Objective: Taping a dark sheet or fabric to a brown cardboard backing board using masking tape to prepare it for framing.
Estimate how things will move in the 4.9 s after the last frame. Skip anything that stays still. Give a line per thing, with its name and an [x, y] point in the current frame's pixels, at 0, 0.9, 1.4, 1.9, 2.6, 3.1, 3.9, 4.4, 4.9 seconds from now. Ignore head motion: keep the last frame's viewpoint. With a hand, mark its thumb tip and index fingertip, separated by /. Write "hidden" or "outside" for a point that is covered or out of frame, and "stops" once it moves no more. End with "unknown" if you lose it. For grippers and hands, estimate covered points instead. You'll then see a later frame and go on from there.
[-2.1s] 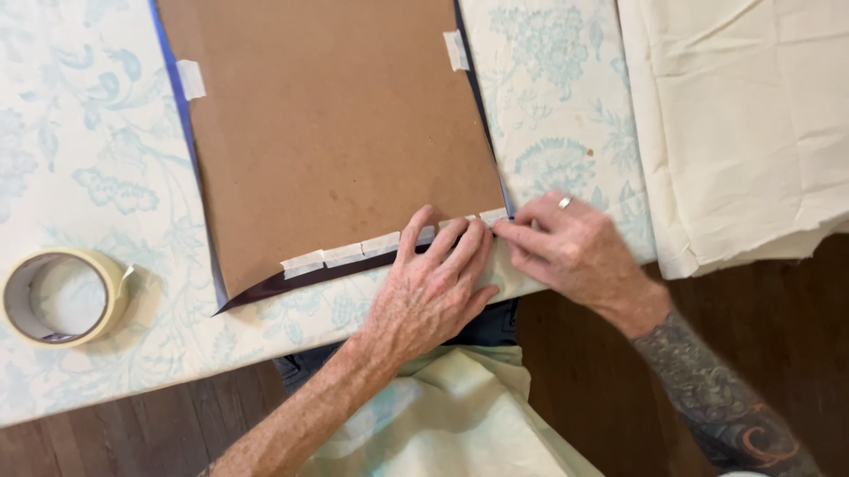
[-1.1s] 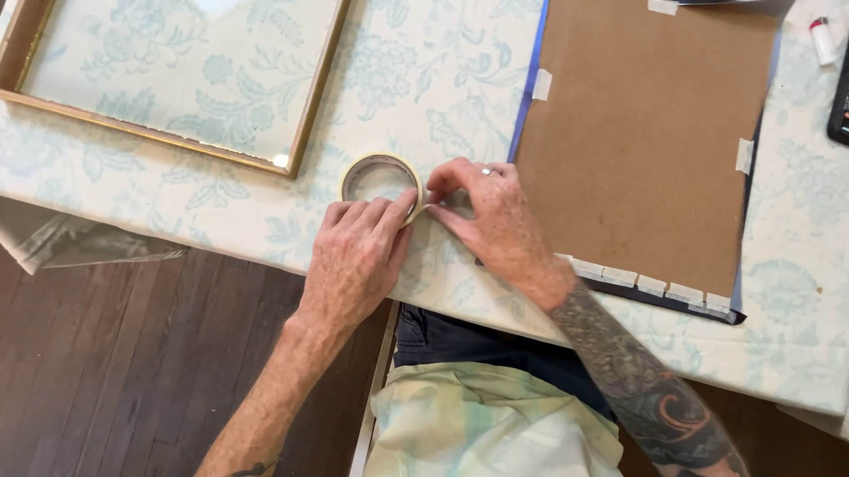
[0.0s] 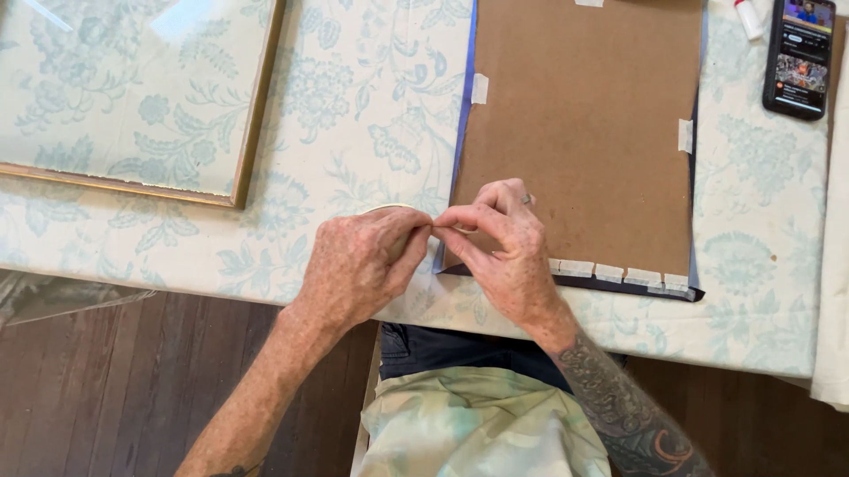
roll of masking tape: [391, 223] [327, 205] [329, 213] stops
short piece of masking tape: [470, 236] [532, 251] [503, 258] [490, 250] [479, 253] [475, 259] stops
left hand: [428, 228]/[434, 227] [371, 216]/[392, 182] [458, 279]/[456, 264] [456, 280]/[464, 259] [450, 264]/[456, 250] [448, 266]/[458, 254] [448, 267]/[462, 258] [450, 264]/[461, 258] [464, 269]/[458, 262]
right hand: [435, 227]/[437, 221] [523, 265]/[525, 232] [509, 259]/[505, 250] [493, 251]/[490, 241] [479, 257]/[492, 240] [471, 262]/[491, 246] [471, 260]/[489, 247] [471, 264]/[484, 248] [472, 265]/[480, 246]

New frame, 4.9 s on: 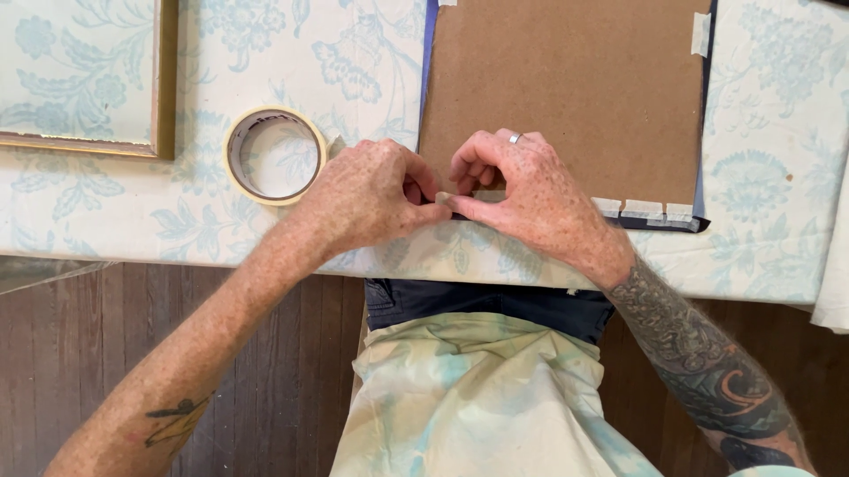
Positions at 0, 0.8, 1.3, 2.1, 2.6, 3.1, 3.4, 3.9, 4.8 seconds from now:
left hand: [439, 212]/[433, 204] [439, 205]/[429, 205] [440, 202]/[427, 201] [439, 211]/[427, 202] [444, 193]/[431, 192] [443, 197]/[437, 181] [445, 197]/[445, 175] [450, 193]/[452, 176] [461, 192]/[448, 165]
right hand: [448, 206]/[456, 184] [447, 207]/[452, 181] [484, 175]/[471, 155] [458, 212]/[468, 205] [463, 204]/[476, 199] [457, 204]/[477, 200] [455, 206]/[474, 197] [457, 200]/[494, 196] [446, 199]/[495, 191]

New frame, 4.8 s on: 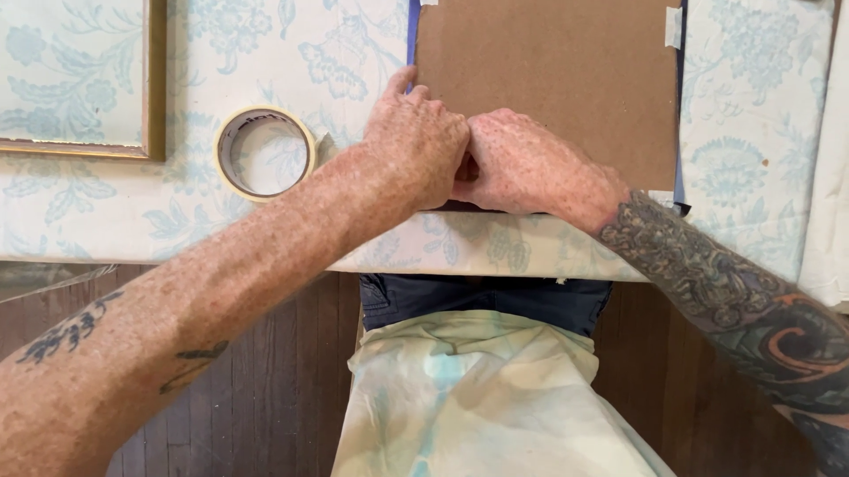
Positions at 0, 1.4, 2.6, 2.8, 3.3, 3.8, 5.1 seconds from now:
roll of masking tape: [265, 152] [265, 152] [266, 169] [262, 169] [260, 166] [264, 167] [240, 134]
short piece of masking tape: hidden hidden hidden hidden [329, 157] hidden [430, 177]
left hand: [448, 184]/[434, 159] [433, 194]/[405, 148] [294, 208]/[294, 177] [298, 199]/[294, 167] [315, 173]/[320, 153] [297, 146]/[300, 148] [392, 209]/[394, 168]
right hand: [432, 191]/[480, 181] [450, 201]/[460, 204] [299, 184]/[279, 115] [299, 161]/[288, 123] [318, 172]/[308, 148] [304, 148]/[304, 146] [423, 187]/[427, 152]

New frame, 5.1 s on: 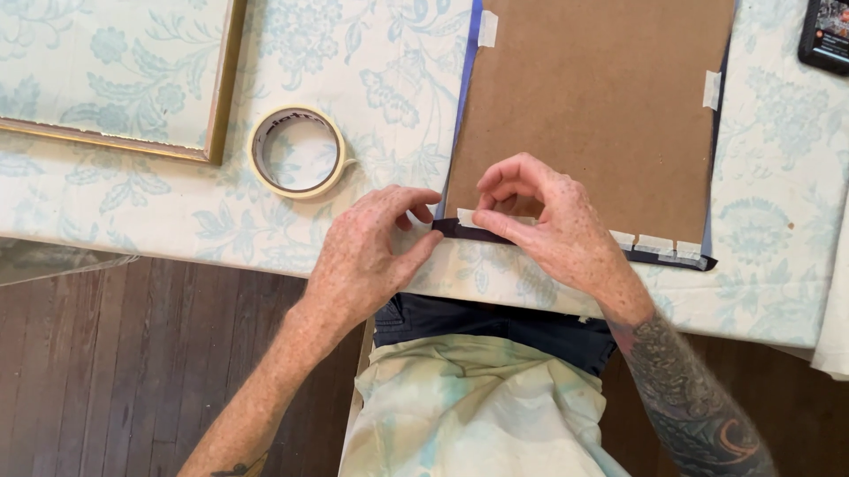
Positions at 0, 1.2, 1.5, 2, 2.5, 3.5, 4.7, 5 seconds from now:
short piece of masking tape: [478, 212] [455, 221] [455, 220] [455, 220] [453, 220] [457, 218] stops
left hand: [435, 237]/[442, 199] [432, 226]/[446, 192] [432, 227]/[446, 191] [432, 227]/[447, 190] [432, 228]/[446, 192] [434, 224]/[444, 187] [449, 228]/[451, 208] [449, 225]/[442, 218]
right hand: [470, 221]/[477, 188] [454, 225]/[468, 208] [454, 224]/[467, 207] [455, 225]/[465, 205] [451, 228]/[469, 208] [453, 234]/[459, 199] [469, 226]/[467, 201] [463, 231]/[465, 201]

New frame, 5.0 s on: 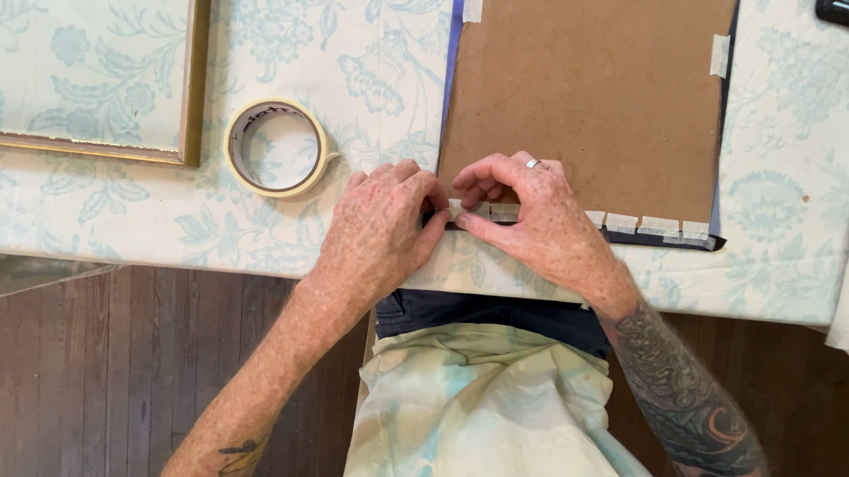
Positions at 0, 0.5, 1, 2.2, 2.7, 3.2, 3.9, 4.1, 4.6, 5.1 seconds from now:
right hand: [455, 223]/[455, 192] [456, 221]/[456, 191] [458, 222]/[455, 204] [448, 214]/[448, 203] [459, 210]/[457, 203] [458, 223]/[464, 213] [451, 216]/[465, 212] stops

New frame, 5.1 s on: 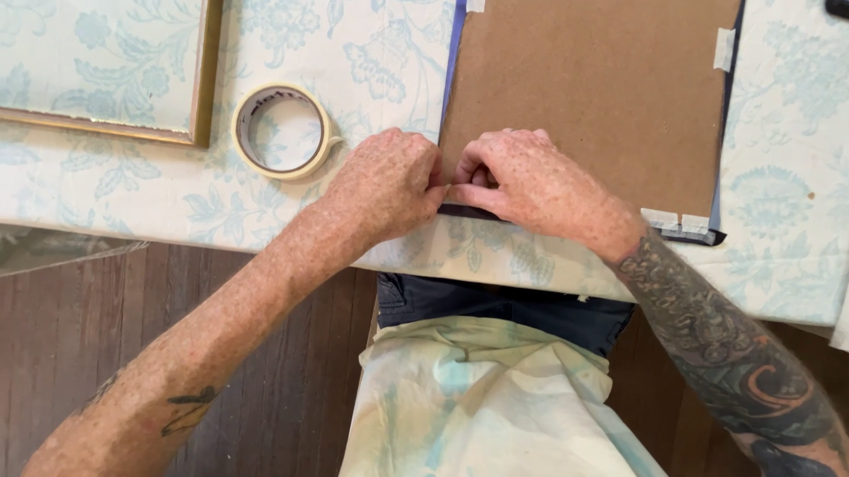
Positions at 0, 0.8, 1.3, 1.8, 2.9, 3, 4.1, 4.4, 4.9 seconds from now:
left hand: [438, 192]/[427, 198] [438, 191]/[435, 195] [442, 186]/[441, 190] [442, 195]/[443, 193] [444, 188]/[427, 168] [445, 187]/[430, 164] [441, 205]/[426, 144] [437, 200]/[425, 148] [420, 232]/[436, 209]
right hand: [449, 196]/[467, 190] [452, 204]/[468, 198] [452, 205]/[467, 198] [451, 203]/[468, 198] [458, 205]/[465, 193] [458, 203]/[465, 187] [485, 215]/[437, 187] [486, 204]/[466, 187] [479, 212]/[451, 193]

